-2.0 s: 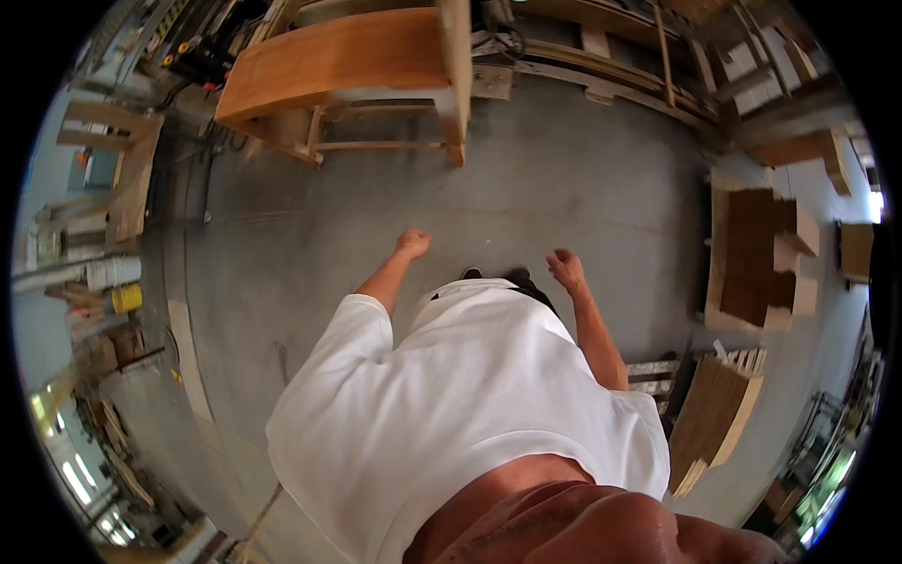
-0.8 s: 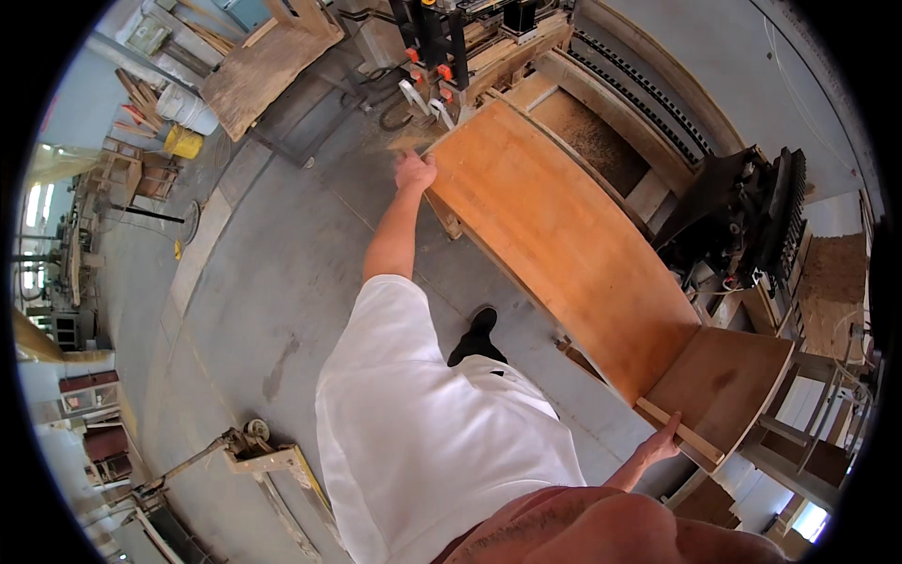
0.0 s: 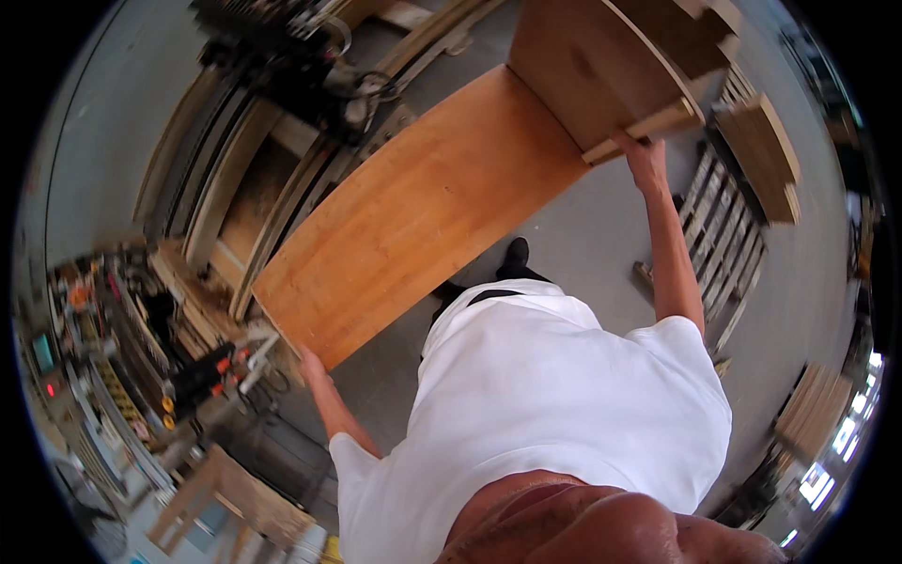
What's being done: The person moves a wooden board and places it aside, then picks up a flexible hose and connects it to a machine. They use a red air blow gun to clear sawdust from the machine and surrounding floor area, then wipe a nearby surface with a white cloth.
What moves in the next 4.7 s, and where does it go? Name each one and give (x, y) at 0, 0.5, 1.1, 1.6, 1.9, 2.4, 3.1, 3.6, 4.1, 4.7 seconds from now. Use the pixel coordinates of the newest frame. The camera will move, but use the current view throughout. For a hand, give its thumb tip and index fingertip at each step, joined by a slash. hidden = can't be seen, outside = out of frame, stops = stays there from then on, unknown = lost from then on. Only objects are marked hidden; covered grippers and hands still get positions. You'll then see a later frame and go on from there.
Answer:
orange wooden bench with upright end board: (430, 209) (514, 115) (597, 91) (618, 75) (607, 33) outside outside outside (446, 108) (446, 108)
left hand: (300, 345)/(308, 353) (365, 223)/(355, 249) (512, 26)/(495, 35) (570, 15)/(568, 34) outside/(555, 8) outside outside outside (555, 47)/(535, 41) (603, 234)/(608, 243)
right hand: (618, 132)/(624, 125) (683, 58)/(681, 55) (720, 81)/(719, 82) (724, 68)/(724, 68) (720, 21)/(720, 22) outside outside outside (606, 19)/(607, 19) (500, 121)/(506, 115)

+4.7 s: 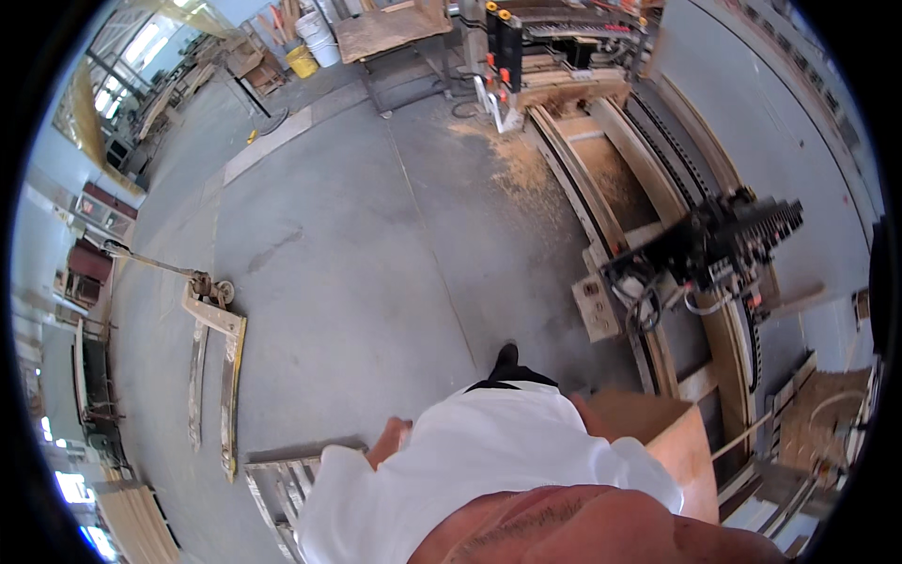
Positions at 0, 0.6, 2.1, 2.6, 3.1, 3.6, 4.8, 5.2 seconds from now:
left hand: (415, 422)/(404, 423) (399, 306)/(397, 313) (336, 102)/(337, 107) (375, 82)/(375, 87) (376, 67)/(375, 72) (368, 72)/(368, 84) (341, 78)/(340, 84) (292, 101)/(291, 104)
right hand: (560, 401)/(562, 409) (516, 223)/(517, 227) (410, 138)/(414, 141) (444, 96)/(447, 95) (441, 69)/(443, 72) (442, 37)/(445, 41) (388, 52)/(388, 63) (384, 52)/(386, 58)

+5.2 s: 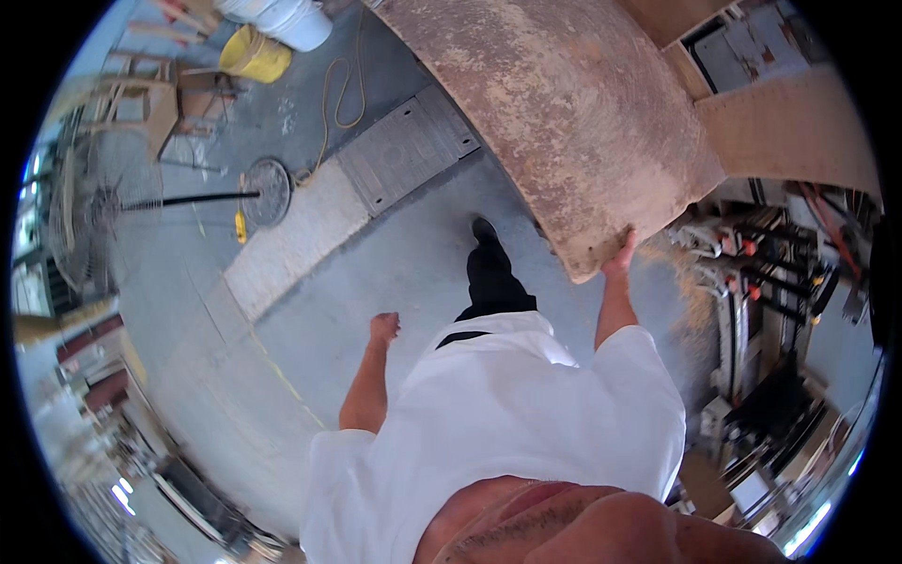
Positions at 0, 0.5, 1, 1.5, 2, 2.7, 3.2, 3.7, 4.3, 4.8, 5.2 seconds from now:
wheeled cart with worn wooden top and upright panels: (571, 120) (576, 149) (517, 103) (466, 85) (478, 69) stops
left hand: (397, 312)/(400, 321) (376, 243)/(378, 250) (330, 211)/(331, 218) (347, 249)/(348, 253) (374, 239)/(365, 240) (558, 273)/(548, 268) (630, 258)/(619, 254) (633, 194)/(621, 189) (626, 86)/(617, 91) (664, 5)/(657, 6) outside
right hand: (634, 231)/(620, 221) (620, 250)/(606, 247) (543, 241)/(536, 230) (393, 188)/(381, 190) (481, 318)/(476, 323) (568, 367)/(563, 365) (624, 352)/(618, 353) (689, 272)/(686, 277) (706, 180)/(704, 184) (648, 24)/(646, 28) outside

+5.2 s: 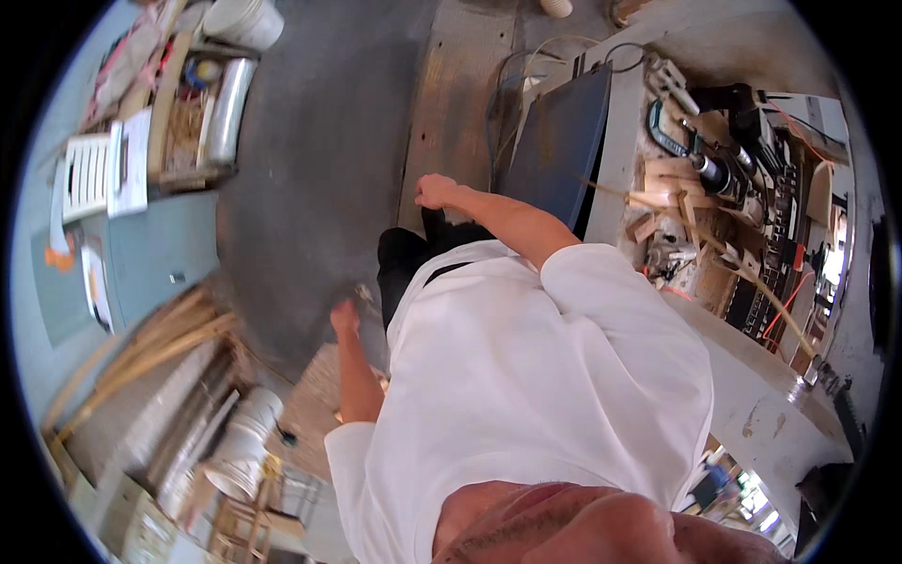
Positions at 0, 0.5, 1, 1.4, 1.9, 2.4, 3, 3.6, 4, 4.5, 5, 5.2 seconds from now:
left hand: (354, 302)/(351, 309) (268, 138)/(265, 146) (332, 13)/(328, 20) outside outside outside outside outside outside outside outside outside
right hand: (418, 202)/(420, 197) (464, 135)/(471, 144) (459, 61)/(462, 70) outside outside outside outside outside outside outside outside outside

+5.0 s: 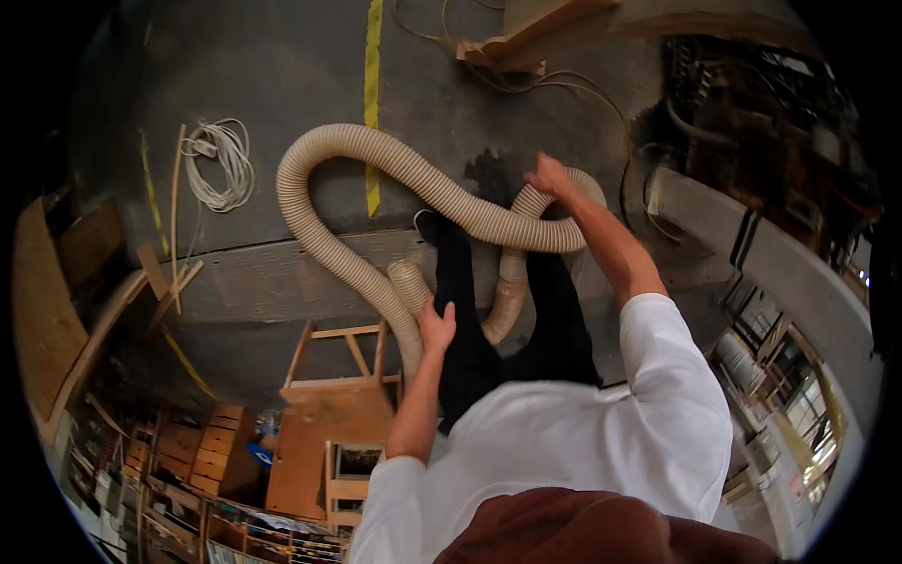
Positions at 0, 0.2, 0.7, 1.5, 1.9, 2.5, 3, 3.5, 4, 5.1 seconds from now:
thin yellowish air hose: (571, 80) (571, 80) (507, 119) (476, 286) (642, 315) (697, 372) (731, 325) (730, 309) (721, 294) (817, 240)
left hand: (451, 304)/(431, 294) (457, 301)/(430, 289) (452, 298)/(423, 285) (454, 302)/(437, 286) (606, 354)/(641, 327) (711, 439)/(701, 435) (740, 386)/(735, 384) (739, 365)/(732, 364) (730, 346)/(727, 341) (716, 333)/(710, 330)
right hand: (529, 176)/(539, 158) (500, 106)/(514, 86) (433, 120)/(436, 119) (586, 361)/(579, 348) (677, 426)/(678, 426) (716, 438)/(719, 432) (781, 401)/(781, 393) (836, 379)/(840, 373) (861, 365)/(860, 356) unknown

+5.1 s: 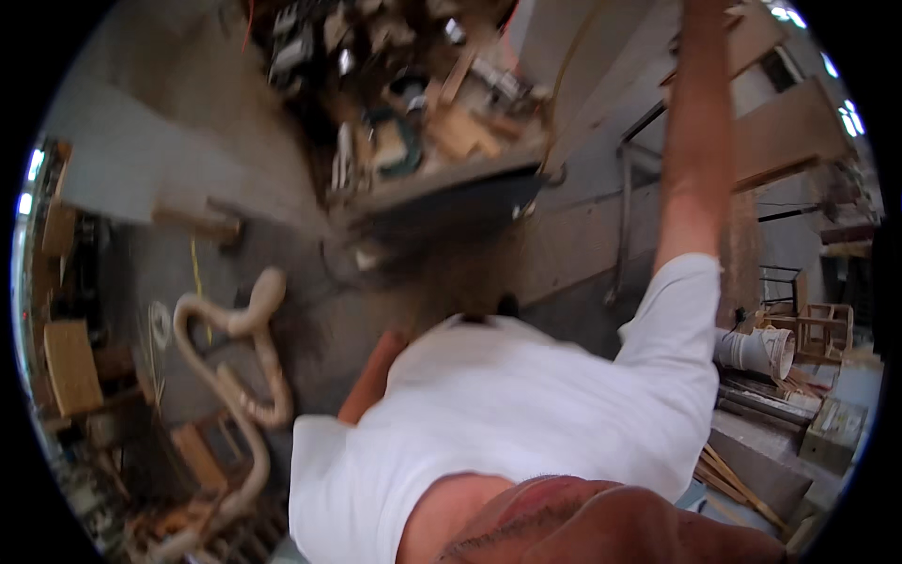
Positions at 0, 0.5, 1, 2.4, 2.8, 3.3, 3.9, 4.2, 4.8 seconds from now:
thin yellowish air hose: (561, 85) (544, 272) (502, 228) (481, 234) (509, 209) (494, 201) (505, 198) (530, 182) (494, 186)
black air blow gun with red nozzle: hidden (530, 113) (503, 101) (462, 114) (411, 136) (379, 63) (472, 38) (413, 71) (350, 43)
left hand: (410, 349)/(407, 350) (411, 319)/(407, 321) (416, 337)/(410, 340) (430, 339)/(425, 342) (432, 340)/(428, 343) (429, 351)/(425, 355) (423, 360)/(420, 364) (424, 352)/(420, 357) (431, 358)/(428, 363)

